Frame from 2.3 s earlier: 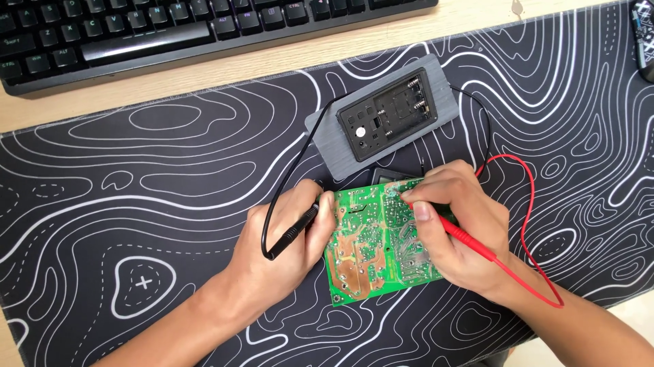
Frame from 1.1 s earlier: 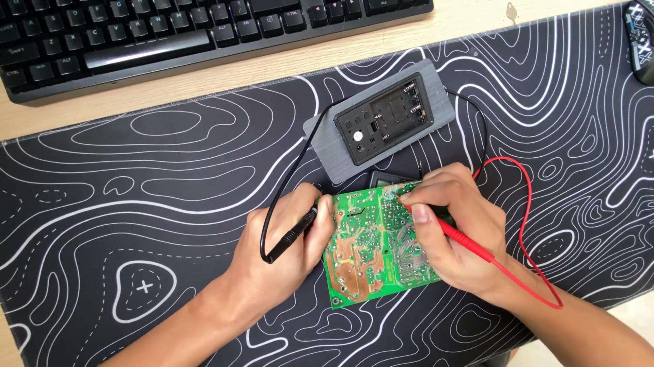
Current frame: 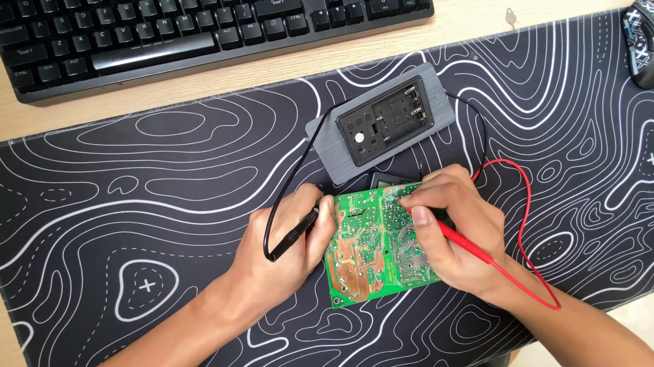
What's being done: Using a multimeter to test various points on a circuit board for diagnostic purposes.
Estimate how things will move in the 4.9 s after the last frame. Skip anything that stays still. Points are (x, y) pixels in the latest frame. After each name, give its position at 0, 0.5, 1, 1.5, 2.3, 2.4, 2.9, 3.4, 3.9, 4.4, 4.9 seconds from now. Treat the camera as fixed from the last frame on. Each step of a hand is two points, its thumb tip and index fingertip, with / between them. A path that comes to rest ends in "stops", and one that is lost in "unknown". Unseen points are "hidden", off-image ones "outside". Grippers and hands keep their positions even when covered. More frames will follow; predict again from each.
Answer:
red multimeter probe: (449, 233) (451, 232) (454, 233) (468, 242) (457, 273) (453, 278) (433, 293) (435, 268) (442, 264) (433, 258) (435, 255)
black multimeter probe: (294, 234) (295, 233) (294, 233) (294, 229) (291, 225) (290, 222) (281, 213) (275, 203) stops
right hand: (420, 209)/(409, 207) (421, 208)/(411, 204) (424, 209)/(410, 208) (435, 217)/(417, 223) (415, 255)/(409, 248) (411, 262)/(403, 256) (390, 286)/(381, 265) (400, 271)/(392, 251) (404, 264)/(396, 250) (402, 253)/(388, 239) (407, 246)/(391, 240)

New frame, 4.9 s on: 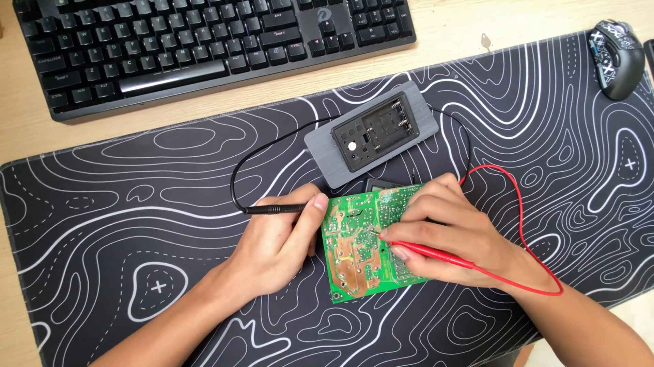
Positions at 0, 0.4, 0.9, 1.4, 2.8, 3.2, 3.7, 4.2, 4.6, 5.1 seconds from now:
red multimeter probe: (424, 251) (416, 247) (435, 234) (441, 233) (458, 221) (460, 228) (464, 229) (465, 228) (464, 228) (469, 219)
right hand: (398, 244)/(384, 238) (388, 241)/(377, 230) (403, 225)/(396, 216) (407, 222)/(402, 219) (425, 204)/(421, 202) (426, 207)/(423, 215) (430, 207)/(429, 214) (429, 206)/(428, 211) (429, 211)/(427, 213) (445, 218)/(430, 205)

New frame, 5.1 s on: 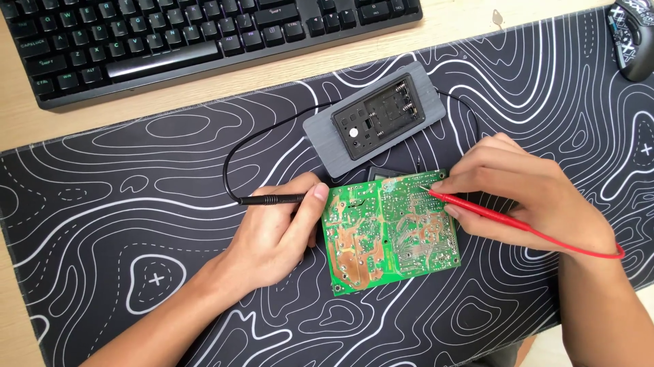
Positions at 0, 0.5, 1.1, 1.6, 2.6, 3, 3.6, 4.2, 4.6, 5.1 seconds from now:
red multimeter probe: (477, 209) (485, 202) (527, 205) (508, 204) (482, 212) (484, 221) (491, 218) (494, 205) (492, 202) (497, 206)
black multimeter probe: (276, 199) (276, 199) (283, 198) (285, 190) (290, 187) stops
left hand: (319, 186)/(306, 224) (319, 186)/(306, 224) (337, 268)/(325, 222) (336, 264)/(325, 228) (345, 263)/(322, 240) (347, 262)/(324, 232) (334, 209)/(312, 241) (331, 244)/(315, 246) (329, 240)/(301, 252) (331, 252)/(317, 253)
right hand: (452, 209)/(436, 195) (451, 199)/(438, 189) (490, 200)/(473, 199) (478, 212)/(457, 217) (451, 227)/(442, 226) (453, 237)/(443, 235) (463, 232)/(446, 227) (465, 218)/(455, 210) (460, 218)/(456, 213) (466, 222)/(453, 211)

